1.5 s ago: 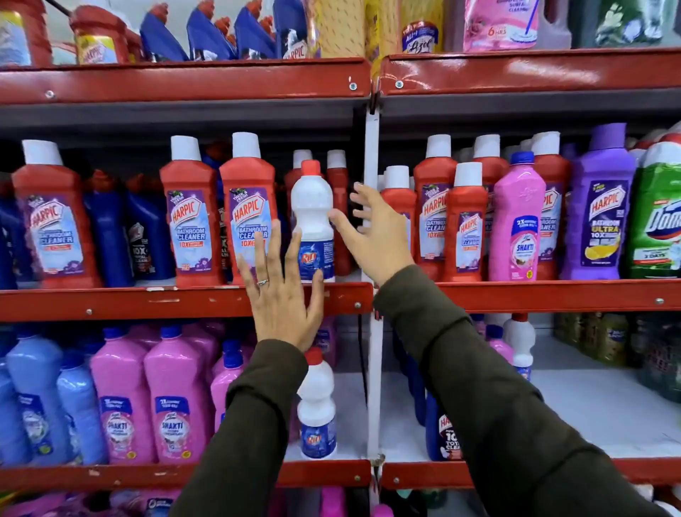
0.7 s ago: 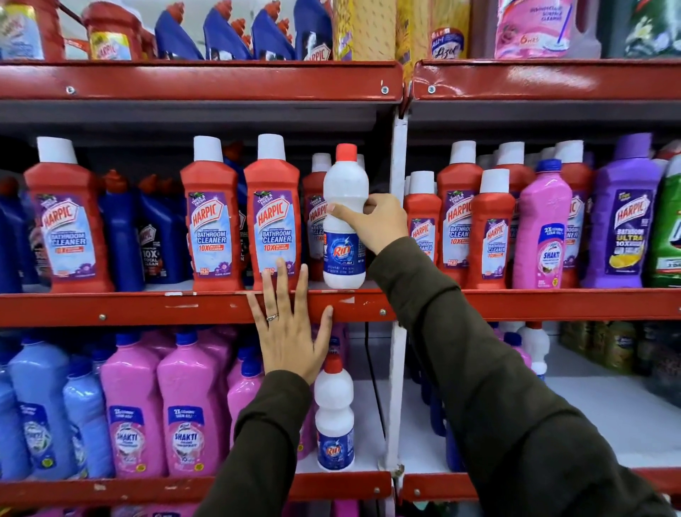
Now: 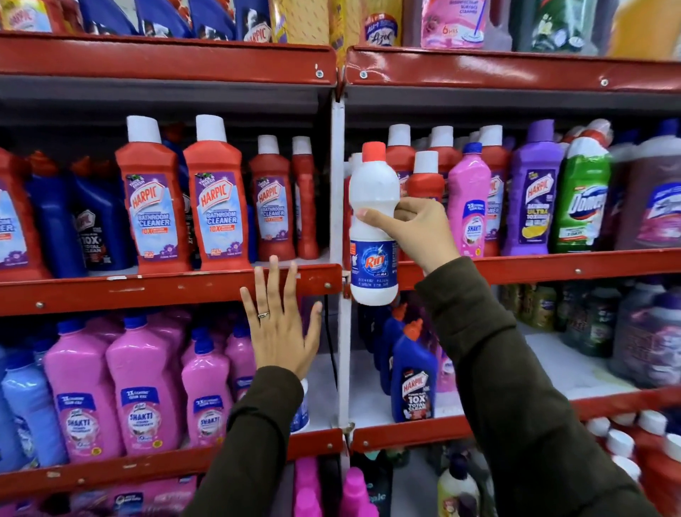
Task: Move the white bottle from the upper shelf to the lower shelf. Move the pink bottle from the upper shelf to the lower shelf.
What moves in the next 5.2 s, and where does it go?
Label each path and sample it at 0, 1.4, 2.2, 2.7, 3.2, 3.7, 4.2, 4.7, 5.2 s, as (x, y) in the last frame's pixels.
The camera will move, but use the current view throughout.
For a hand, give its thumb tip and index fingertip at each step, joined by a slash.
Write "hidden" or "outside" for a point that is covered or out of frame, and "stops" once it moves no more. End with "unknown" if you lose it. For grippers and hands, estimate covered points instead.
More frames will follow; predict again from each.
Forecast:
white bottle with red cap: (373, 226) (498, 335) (487, 334) stops
white bottle with red cap: (300, 403) (300, 403) (300, 403) (300, 403) (300, 403) (300, 403) (293, 377) (380, 398) (516, 368)
left hand: (313, 302)/(286, 264) (487, 408)/(467, 379) (490, 407)/(468, 383) (487, 427)/(470, 395) (369, 458)/(357, 421) (269, 459)/(256, 434) (273, 465)/(259, 438) (341, 475)/(317, 439) (422, 435)/(390, 414)
right hand: (362, 214)/(374, 210) (492, 338)/(501, 327) (483, 338)/(490, 325) (498, 372)/(506, 344) (407, 412)/(405, 391) (293, 391)/(312, 364) (283, 387)/(299, 367) (370, 407)/(378, 387) (491, 375)/(497, 357)

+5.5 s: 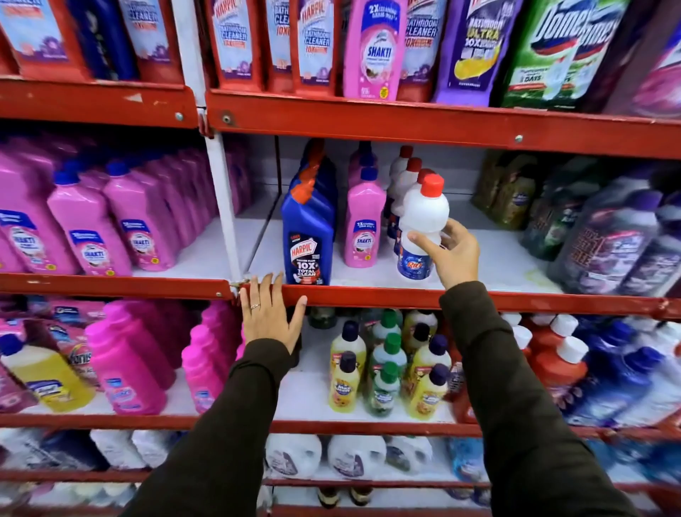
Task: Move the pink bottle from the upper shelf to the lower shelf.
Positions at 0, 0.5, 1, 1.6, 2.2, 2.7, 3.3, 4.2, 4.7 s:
white bottle with red cap: (421, 228) (427, 238) (399, 244) stops
pink bottle with blue cap: (373, 41) (373, 41) (373, 41) (373, 41) outside outside (377, 196) (371, 236) (368, 235)
left hand: (301, 298)/(277, 277) (301, 300)/(278, 277) (303, 276)/(279, 245) (314, 148)/(294, 95) (309, 150)/(286, 90) (301, 179)/(277, 123) (290, 262)/(267, 222) (293, 297)/(276, 268) (279, 261)/(270, 242)
right hand: (412, 238)/(429, 221) (418, 243)/(431, 230) (416, 225)/(446, 196) (358, 59)/(402, 17) (342, 15)/outside (353, 12)/outside (346, 210)/(398, 188) (345, 247)/(387, 231) (327, 249)/(350, 235)

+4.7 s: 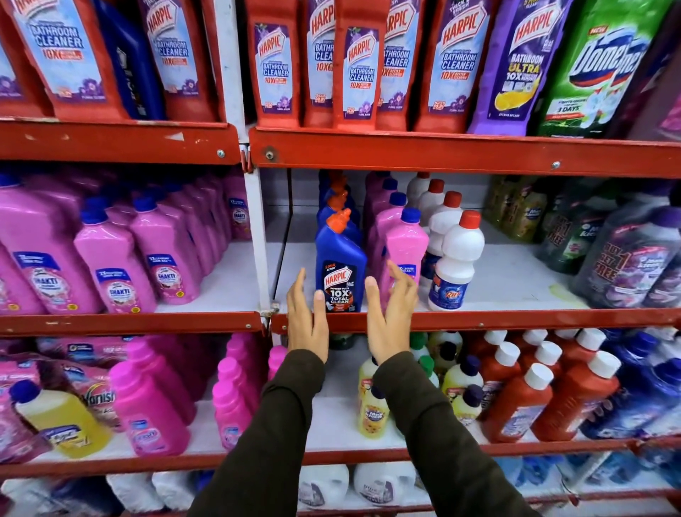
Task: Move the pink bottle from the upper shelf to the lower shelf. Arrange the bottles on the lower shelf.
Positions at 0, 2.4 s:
white bottle with red cap: (456, 261) (506, 268)
left hand: (318, 292)/(304, 271) (461, 275)/(442, 271)
right hand: (369, 279)/(387, 262) (490, 266)/(469, 267)

